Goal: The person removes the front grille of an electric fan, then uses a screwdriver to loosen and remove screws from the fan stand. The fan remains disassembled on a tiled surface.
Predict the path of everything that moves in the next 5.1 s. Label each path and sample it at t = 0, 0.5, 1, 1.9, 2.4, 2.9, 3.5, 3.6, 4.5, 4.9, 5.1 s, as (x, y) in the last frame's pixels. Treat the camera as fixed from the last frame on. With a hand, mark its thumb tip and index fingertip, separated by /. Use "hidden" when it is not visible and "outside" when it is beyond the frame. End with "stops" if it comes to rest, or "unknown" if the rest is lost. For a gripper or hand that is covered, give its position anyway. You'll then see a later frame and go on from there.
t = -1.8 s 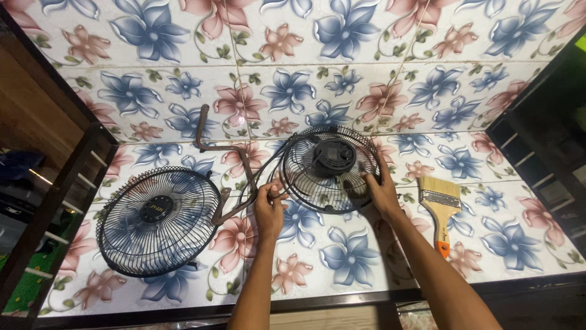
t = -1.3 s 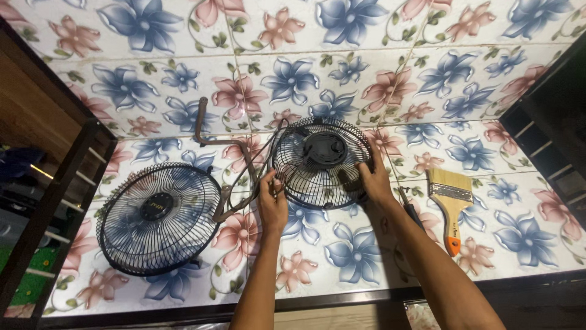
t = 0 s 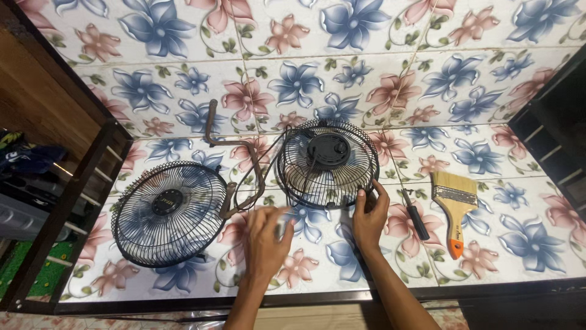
black caged fan head with white blades: (328, 164) (329, 165) (328, 164) (328, 160) (336, 142) (338, 123) (332, 112) (328, 110) (328, 111) (327, 114) (321, 118)
left hand: (291, 226)/(286, 208) (272, 182)/(271, 168) (343, 176)/(351, 157) (327, 192)/(350, 166) (320, 159)/(318, 134) (308, 121)/(318, 91) (288, 105)/(276, 83) (286, 105)/(272, 87) (274, 119)/(268, 102) (269, 125)/(268, 109) (268, 131)/(262, 117)
right hand: (361, 192)/(372, 182) (365, 191)/(380, 181) (366, 192)/(377, 181) (369, 168)/(364, 178) (386, 162)/(375, 151) (382, 133)/(385, 123) (388, 104)/(386, 101) (386, 101)/(384, 99) (378, 115)/(383, 104) (380, 125)/(382, 113) (377, 123)/(379, 110)

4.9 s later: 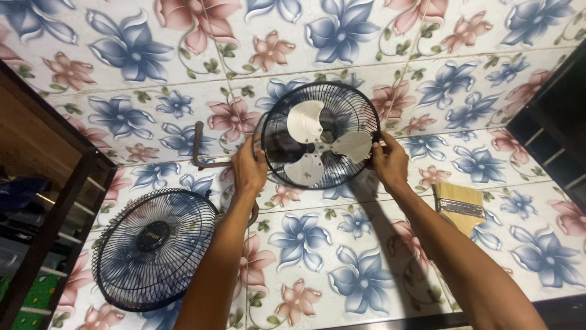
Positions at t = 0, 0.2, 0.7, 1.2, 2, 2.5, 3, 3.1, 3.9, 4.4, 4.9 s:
black caged fan head with white blades: (320, 137) (315, 141) (264, 106) (98, 146) (127, 208) (128, 210) (133, 219) stops
bent brown metal fan stand: (233, 169) (233, 169) (233, 169) (233, 169) (233, 169) (233, 169) (233, 169) (233, 169) (329, 186) (332, 187) (334, 185)
left hand: (261, 151)/(259, 135) (260, 157)/(253, 144) (170, 115)/(172, 109) outside (57, 230)/(27, 228) (55, 236)/(7, 234) (49, 251)/outside (87, 262)/(52, 250) (275, 250)/(278, 237) (265, 226)/(253, 216) (292, 232)/(276, 212)
right hand: (376, 144)/(377, 131) (373, 142)/(374, 129) (340, 114)/(341, 98) (206, 132)/(205, 119) (187, 184)/(189, 179) (187, 193)/(198, 188) (262, 192)/(259, 187) (262, 215)/(256, 201) (300, 253)/(299, 243) (325, 247)/(323, 229) (396, 235)/(405, 213)

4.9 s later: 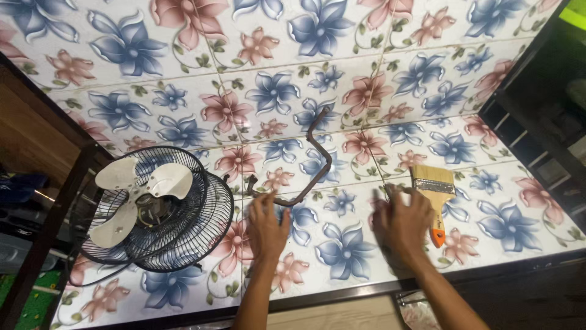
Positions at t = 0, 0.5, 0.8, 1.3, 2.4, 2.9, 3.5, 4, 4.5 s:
bent brown metal fan stand: (325, 169) (323, 167) (323, 168) (314, 161) (273, 167) (275, 147) (296, 146) (300, 155) (300, 152)
black-handled screwdriver: (396, 209) (383, 206) (351, 205) (369, 199) (360, 189) (315, 202) (343, 211) (356, 212) (351, 210)
left hand: (287, 211)/(272, 194) (292, 209)/(283, 191) (294, 206)/(288, 204) (285, 187)/(287, 183) (299, 203)/(308, 189) (274, 155)/(287, 147) (323, 134)/(320, 137) (325, 149)/(321, 151) (325, 146)/(322, 148)
right hand: (382, 209)/(389, 189) (381, 209)/(385, 201) (353, 211)/(355, 202) (370, 205)/(373, 195) (351, 180)/(341, 197) (323, 192)/(312, 206) (332, 202)/(326, 211) (347, 203)/(342, 208) (340, 202)/(338, 208)

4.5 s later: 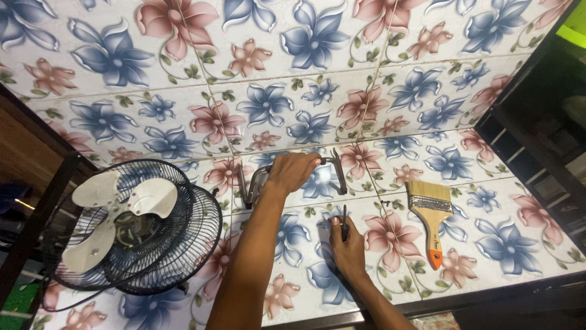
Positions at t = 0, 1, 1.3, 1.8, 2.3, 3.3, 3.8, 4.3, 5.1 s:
black-handled screwdriver: (344, 227) (330, 225) (334, 223) (336, 184) (330, 176) (328, 174) (334, 181) (330, 178) (327, 176)
left hand: (318, 161)/(315, 163) (301, 156)/(298, 152) (313, 156)/(305, 163) (312, 161)/(303, 164) (324, 164)/(302, 165) (329, 166)/(301, 168) (322, 166)/(314, 150) (319, 162)/(316, 154) (318, 163)/(316, 154)
right hand: (333, 220)/(330, 225) (322, 231)/(322, 221) (328, 224)/(331, 212) (333, 185)/(337, 185) (330, 175)/(329, 179) (327, 174)/(330, 173) (344, 182)/(329, 189) (336, 176)/(326, 183) (330, 172)/(325, 180)

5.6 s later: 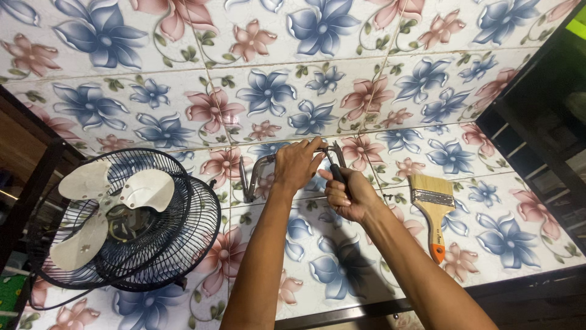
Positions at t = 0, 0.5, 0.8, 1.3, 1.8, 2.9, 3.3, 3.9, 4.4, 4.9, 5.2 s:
right hand: (340, 168)/(327, 174) (330, 165)/(327, 172) (337, 170)/(323, 170) (324, 162)/(327, 168) (337, 164)/(320, 166) (339, 161)/(330, 166) (328, 156)/(329, 164) (341, 165)/(326, 170) (337, 159)/(338, 169) (336, 171)/(325, 173) (332, 166)/(335, 174)

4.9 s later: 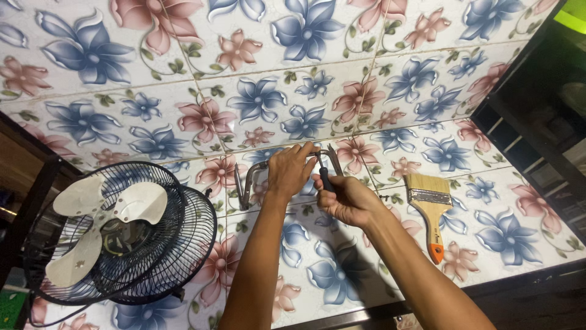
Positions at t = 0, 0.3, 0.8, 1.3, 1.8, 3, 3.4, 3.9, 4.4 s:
right hand: (329, 176)/(318, 179) (325, 171)/(328, 179) (326, 172)/(319, 177) (329, 171)/(321, 174) (321, 164)/(323, 170) (326, 174)/(316, 173) (322, 164)/(324, 173) (332, 167)/(328, 178) (324, 177)/(321, 179)

